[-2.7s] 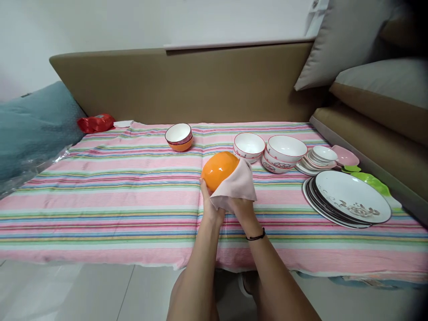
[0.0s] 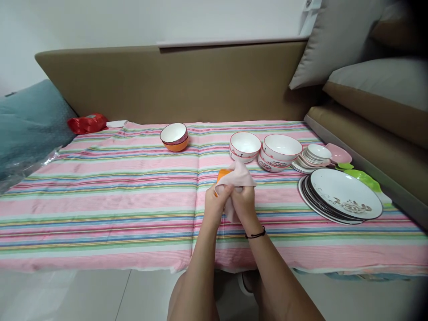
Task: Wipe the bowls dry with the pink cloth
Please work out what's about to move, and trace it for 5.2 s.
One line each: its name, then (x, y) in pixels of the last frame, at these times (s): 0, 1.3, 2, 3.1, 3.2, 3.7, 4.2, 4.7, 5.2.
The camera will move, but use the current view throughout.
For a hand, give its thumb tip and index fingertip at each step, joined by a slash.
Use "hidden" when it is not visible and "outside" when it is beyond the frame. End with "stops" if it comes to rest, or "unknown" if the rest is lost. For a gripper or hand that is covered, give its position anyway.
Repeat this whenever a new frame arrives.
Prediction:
orange bowl with white interior: (223, 177) (214, 191) stops
pink cloth: (236, 180) (231, 187) stops
left hand: (232, 183)/(230, 190) (211, 179)/(211, 186) (203, 176)/(208, 179) (208, 173)/(213, 179) (206, 173)/(210, 178) (205, 173)/(209, 180) (208, 173)/(213, 180) (211, 174)/(217, 183) (207, 173)/(212, 179)
right hand: (226, 183)/(231, 170) (239, 177)/(240, 168) (227, 192)/(224, 181) (232, 191)/(232, 188) (232, 191)/(228, 185) (231, 190)/(229, 185) (231, 190)/(227, 180) (233, 187)/(230, 180) (232, 191)/(227, 180)

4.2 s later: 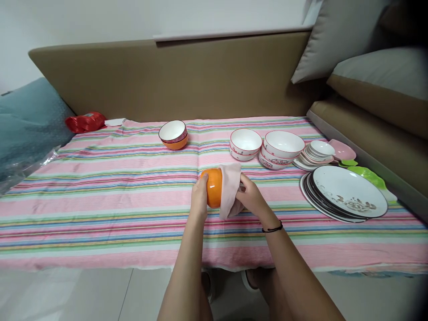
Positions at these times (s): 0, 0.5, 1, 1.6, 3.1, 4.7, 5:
left hand: (207, 172)/(212, 178) (211, 173)/(217, 182) (206, 172)/(212, 177) (211, 180)/(216, 185) (208, 180)/(208, 193) (232, 193)/(219, 208) (217, 182)/(208, 202)

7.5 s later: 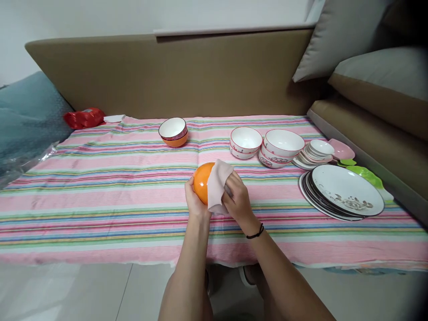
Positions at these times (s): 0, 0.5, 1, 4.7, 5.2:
orange bowl with white interior: (207, 183) (206, 184) (204, 184) (215, 189) (222, 189)
left hand: (195, 177)/(201, 173) (194, 178)/(201, 175) (191, 176)/(195, 174) (230, 195)/(219, 210) (217, 189)/(213, 176)
right hand: (221, 187)/(215, 182) (224, 185)/(225, 197) (225, 189)/(220, 194) unknown

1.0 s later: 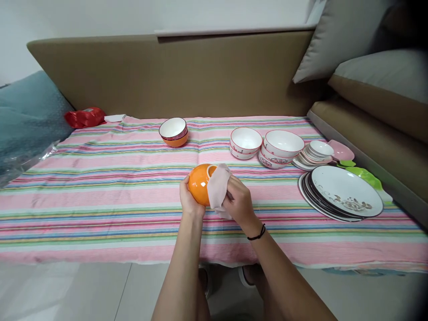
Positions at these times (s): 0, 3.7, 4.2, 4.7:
orange bowl with white interior: (204, 184) (215, 188) (221, 189) (223, 181)
left hand: (191, 176)/(195, 173) (230, 195)/(218, 209) (217, 189)/(212, 176) (210, 178)/(209, 170)

